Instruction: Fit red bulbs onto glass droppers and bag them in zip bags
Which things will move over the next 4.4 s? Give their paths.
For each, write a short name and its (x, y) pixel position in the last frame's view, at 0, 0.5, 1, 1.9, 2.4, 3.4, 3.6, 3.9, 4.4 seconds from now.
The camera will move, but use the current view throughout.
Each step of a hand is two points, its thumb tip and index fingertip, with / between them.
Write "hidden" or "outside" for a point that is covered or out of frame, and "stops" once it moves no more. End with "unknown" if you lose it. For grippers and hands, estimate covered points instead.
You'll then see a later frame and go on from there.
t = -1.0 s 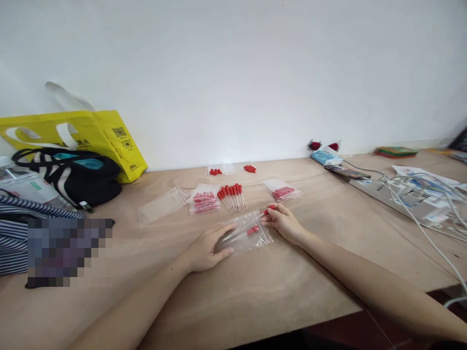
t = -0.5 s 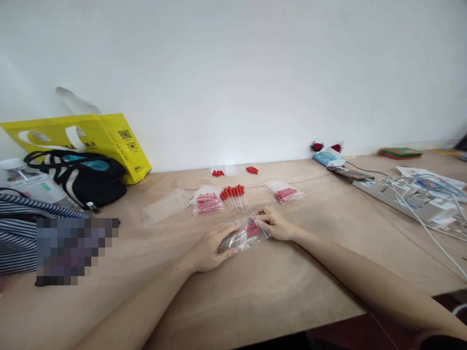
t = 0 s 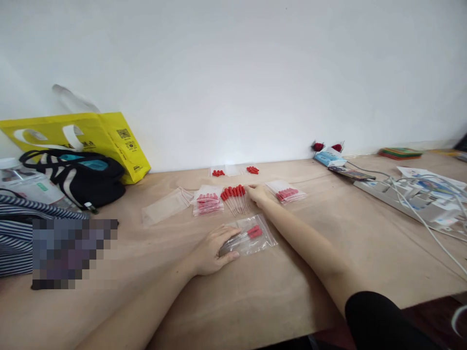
glass dropper with red bulb: (247, 197) (252, 196) (282, 211) (255, 226) (247, 230) hidden hidden hidden hidden
glass dropper with red bulb: hidden hidden hidden hidden hidden (280, 208) (277, 208) (265, 214) (253, 227)
right hand: (245, 188)/(244, 191) (250, 184)/(251, 188) (293, 193)/(291, 194) (263, 221)/(264, 220) (262, 208)/(260, 208) (290, 190)/(292, 194) (288, 196)/(291, 200) (275, 202)/(280, 205) (264, 217)/(267, 216)

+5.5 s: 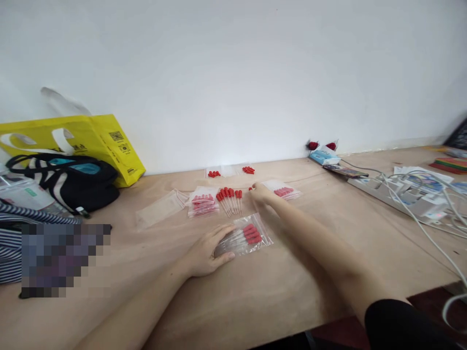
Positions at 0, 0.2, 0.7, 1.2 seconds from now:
glass dropper with red bulb: (263, 203) (266, 204) (264, 212) (247, 225)

